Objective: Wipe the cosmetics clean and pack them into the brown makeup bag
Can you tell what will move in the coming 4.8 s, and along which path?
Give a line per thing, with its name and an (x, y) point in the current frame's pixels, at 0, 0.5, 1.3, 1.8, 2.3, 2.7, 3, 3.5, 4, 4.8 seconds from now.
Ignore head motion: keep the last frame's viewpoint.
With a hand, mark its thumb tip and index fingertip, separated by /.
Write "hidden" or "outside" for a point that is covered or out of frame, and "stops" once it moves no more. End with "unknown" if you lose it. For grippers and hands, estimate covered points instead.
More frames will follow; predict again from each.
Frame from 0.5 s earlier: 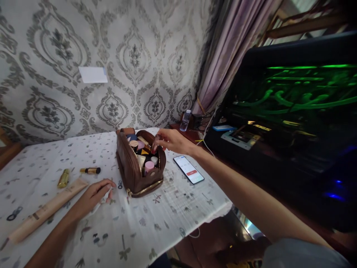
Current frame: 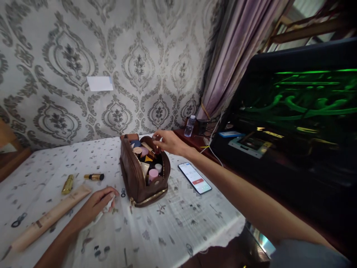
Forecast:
white wipe: (108, 205) (108, 207) (107, 207) (88, 185) (96, 192) (103, 199) (97, 196) (86, 216) (92, 208) (99, 215)
gold tube with black cap: (94, 177) (94, 177) (94, 177) (94, 177) (97, 178) (103, 185) (105, 194) (101, 204) (99, 200) (116, 193)
dark red lipstick: (156, 147) (153, 146) (149, 144) hidden hidden hidden hidden hidden hidden hidden
left hand: (117, 192)/(119, 198) (116, 192)/(119, 198) (116, 190)/(118, 198) (90, 174)/(97, 176) (97, 182)/(102, 177) (109, 183)/(110, 181) (102, 181)/(101, 190) (99, 191)/(101, 197) (95, 183)/(100, 197) (103, 191)/(112, 190)
right hand: (155, 143)/(153, 141) (144, 141)/(141, 136) (152, 137)/(150, 138) (152, 142)/(149, 140) (101, 208)/(93, 202) (106, 200)/(101, 193) (106, 204)/(104, 202) (106, 202)/(99, 213) (105, 206)/(104, 204) (105, 212)/(113, 197)

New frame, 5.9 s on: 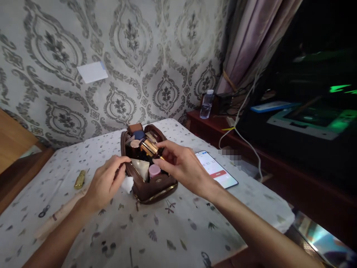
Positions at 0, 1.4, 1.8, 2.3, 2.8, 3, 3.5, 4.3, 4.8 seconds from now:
white wipe: (127, 184) (126, 185) (121, 189) (103, 184) (88, 181) (94, 189) (90, 220) (88, 205) (85, 210)
gold tube with black cap: (150, 149) (135, 152) hidden hidden hidden hidden hidden hidden hidden
shiny gold bottle: (80, 179) (80, 179) (80, 179) (86, 175) (92, 170) (93, 178) (95, 201) (107, 191) (99, 191)
left hand: (123, 165)/(130, 161) (122, 169)/(123, 156) (122, 171)/(125, 162) (82, 175)/(81, 170) (91, 179)/(94, 165) (100, 186)/(101, 184) (91, 185)/(103, 193) (96, 193)/(100, 199) (92, 193)/(96, 199)
right hand: (155, 159)/(152, 148) (139, 152)/(136, 157) (140, 153)/(137, 159) (110, 204)/(95, 208) (84, 204)/(88, 197) (86, 214)/(89, 208) (80, 224)/(96, 216) (99, 195)/(97, 208) (88, 206)/(99, 198)

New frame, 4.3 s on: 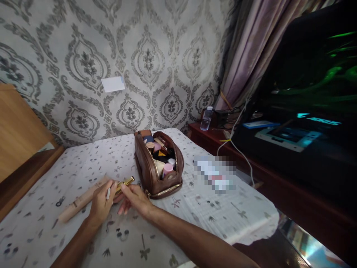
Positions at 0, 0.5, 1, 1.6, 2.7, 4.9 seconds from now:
beige cosmetic tube: (81, 202) (81, 202) (81, 202) (81, 202) (100, 188) (90, 203)
white wipe: (109, 194) (107, 197) (119, 197) (119, 198) (97, 185) (84, 204)
shiny gold bottle: (125, 184) (125, 179) (164, 151) (157, 153) hidden hidden
left hand: (116, 184)/(117, 191) (114, 183)/(116, 190) (124, 186)/(124, 193) (127, 190)/(127, 196) (98, 181)/(99, 182) (88, 205)/(91, 200)
right hand: (122, 183)/(115, 198) (120, 188)/(123, 186) (166, 154)/(166, 151) (155, 157)/(152, 150) (151, 153)/(146, 147) (68, 244)/(65, 246)

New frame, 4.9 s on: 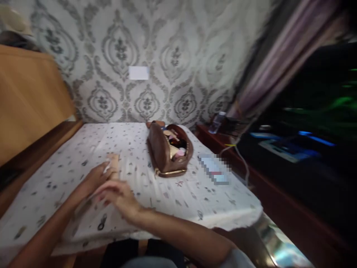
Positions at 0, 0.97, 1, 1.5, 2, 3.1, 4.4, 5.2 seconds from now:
white wipe: (107, 167) (105, 164) (105, 163) (134, 165) (121, 168) hidden (128, 171) (99, 169)
left hand: (111, 168)/(110, 166) (103, 163)/(107, 162) (102, 162)/(107, 161) (135, 170)/(134, 166) (122, 169)/(121, 169) (104, 162)/(103, 164) (122, 175)/(130, 171) (90, 175)/(102, 166)
right hand: (103, 187)/(99, 189) (126, 175)/(126, 166) (126, 175)/(126, 167) (129, 174)/(131, 174) (125, 178)/(127, 174) (126, 178)/(124, 171) (126, 177)/(130, 174) (128, 177)/(125, 171)

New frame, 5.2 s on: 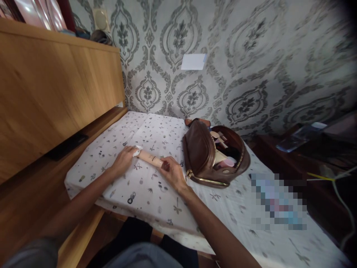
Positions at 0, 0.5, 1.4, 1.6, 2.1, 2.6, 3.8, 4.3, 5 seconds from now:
beige cosmetic tube: (148, 158) (146, 154) (150, 156) (152, 156) (147, 151) (153, 156) stops
white wipe: (137, 152) (161, 166) (138, 146) (141, 146) (162, 162) (146, 147) (142, 147) (155, 157) (143, 148)
left hand: (130, 155)/(140, 151) (154, 168)/(166, 164) (131, 152)/(141, 147) (134, 152)/(145, 146) (157, 165)/(166, 161) (139, 150)/(150, 145) (137, 149)/(147, 144) (148, 158)/(159, 155) (138, 150)/(148, 145)

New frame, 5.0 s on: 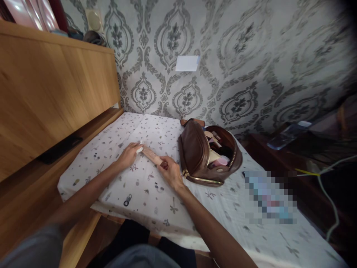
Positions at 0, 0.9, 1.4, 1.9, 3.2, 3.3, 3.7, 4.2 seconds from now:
white wipe: (139, 149) (155, 155) (143, 145) (160, 161) (164, 164) (159, 159) (141, 148) (150, 153)
left hand: (134, 151)/(144, 146) (147, 158)/(159, 153) (137, 148)/(148, 144) (153, 162)/(165, 159) (154, 168)/(168, 162) (149, 162)/(163, 157) (136, 149)/(145, 145) (144, 157)/(155, 152)

